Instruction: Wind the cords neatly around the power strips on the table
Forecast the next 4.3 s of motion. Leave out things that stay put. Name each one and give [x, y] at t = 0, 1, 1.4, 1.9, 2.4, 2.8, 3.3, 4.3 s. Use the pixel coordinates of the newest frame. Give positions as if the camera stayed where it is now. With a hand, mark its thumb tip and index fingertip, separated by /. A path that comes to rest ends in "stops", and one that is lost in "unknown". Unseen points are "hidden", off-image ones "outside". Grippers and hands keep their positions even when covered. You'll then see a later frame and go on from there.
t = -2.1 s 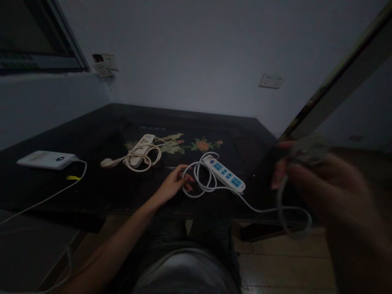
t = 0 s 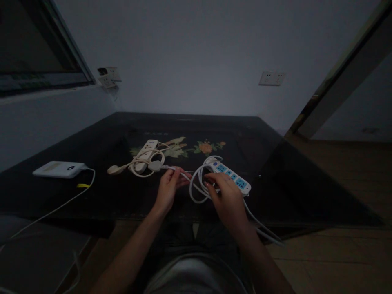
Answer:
white power strip with blue sockets and attached cord: [229, 175] [224, 171] [225, 178] [225, 177] [228, 174] [226, 175] [223, 177] [231, 183]
left hand: [181, 168]/[183, 173] [156, 98]/[156, 104] [116, 72]/[114, 78] outside/[8, 36] [44, 12]/[70, 36] [104, 34]/[128, 47] [192, 101]/[194, 108] unknown
right hand: [209, 184]/[205, 179] [204, 165]/[197, 164] [213, 166]/[207, 165] [220, 165]/[215, 164] [211, 167]/[208, 165] [227, 181]/[224, 166] [226, 185]/[222, 172] [232, 192]/[230, 179]

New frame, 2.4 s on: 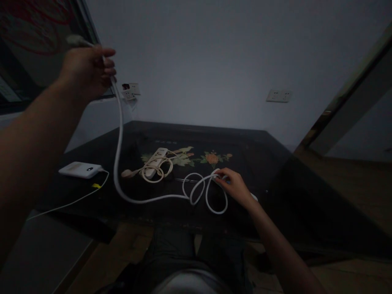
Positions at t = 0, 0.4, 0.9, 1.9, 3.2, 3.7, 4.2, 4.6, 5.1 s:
white power strip with blue sockets and attached cord: [233, 185] [231, 186] [228, 188] [236, 196] [237, 202] [243, 201] [241, 201] stops
left hand: [100, 52]/[113, 67] [141, 68]/[155, 76] [203, 117]/[204, 123] unknown
right hand: [217, 178]/[214, 175] [232, 193]/[230, 178] [231, 197]/[227, 184] [237, 205]/[235, 191] [226, 165]/[222, 165] [242, 147]/[237, 145] [252, 140]/[246, 133] [258, 151]/[257, 142] [254, 168]/[244, 166]

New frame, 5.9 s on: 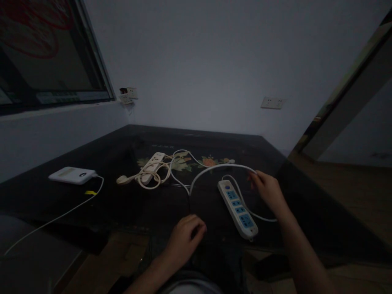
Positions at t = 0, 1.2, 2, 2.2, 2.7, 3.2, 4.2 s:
white power strip with blue sockets and attached cord: [236, 207] [206, 209] [200, 222] [197, 222] [194, 214] [198, 213] [193, 213]
left hand: [203, 225]/[204, 231] [202, 188]/[204, 184] [205, 218]/[197, 191] [201, 218]/[191, 190] [199, 210]/[189, 185] [198, 207]/[185, 180] [189, 196]/[181, 183]
right hand: [250, 174]/[249, 182] [219, 176]/[215, 179] [218, 171]/[216, 168] [233, 177]/[232, 177] [255, 187]/[253, 185] [202, 220]/[204, 222] [195, 234]/[199, 241]

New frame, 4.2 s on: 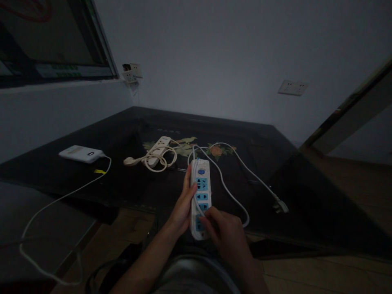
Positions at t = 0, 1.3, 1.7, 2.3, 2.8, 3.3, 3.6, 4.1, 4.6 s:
white power strip with blue sockets and attached cord: [201, 198] [198, 181] [196, 181] [193, 178] [195, 180] [192, 178] [193, 179] [195, 179] [198, 183]
left hand: [198, 182]/[188, 168] [197, 187]/[198, 178] [194, 184]/[196, 178] [192, 182]/[195, 176] [191, 182]/[196, 181] [186, 182]/[194, 179] [188, 183]/[196, 179] [193, 184]/[198, 182] [195, 186]/[200, 186]
right hand: [202, 218]/[206, 224] [206, 212]/[207, 193] [206, 215]/[200, 212] [218, 216]/[217, 216] [232, 212]/[233, 215] [223, 227]/[224, 229] [221, 230]/[222, 232] [234, 223]/[232, 223] [235, 221]/[233, 221]

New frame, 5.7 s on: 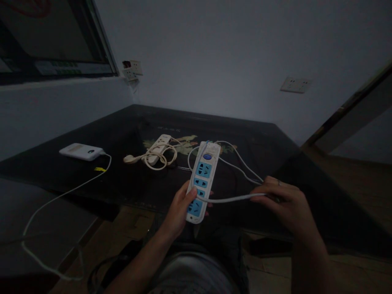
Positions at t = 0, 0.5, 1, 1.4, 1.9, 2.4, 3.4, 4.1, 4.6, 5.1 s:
white power strip with blue sockets and attached cord: [202, 183] [200, 184] [198, 182] [199, 182] [198, 183] [230, 220] [202, 176] [184, 160] [187, 166] [185, 168]
left hand: [199, 187]/[203, 184] [195, 188]/[207, 193] [191, 186]/[205, 192] [192, 185]/[201, 192] [191, 186]/[202, 194] [216, 228]/[223, 219] [201, 186]/[196, 175] [182, 171]/[177, 166] [183, 172]/[184, 170] [179, 170]/[189, 178]
right hand: [250, 196]/[250, 198] [243, 197]/[243, 207] [249, 198]/[250, 208] [258, 197]/[257, 207] [257, 197]/[258, 205] unknown

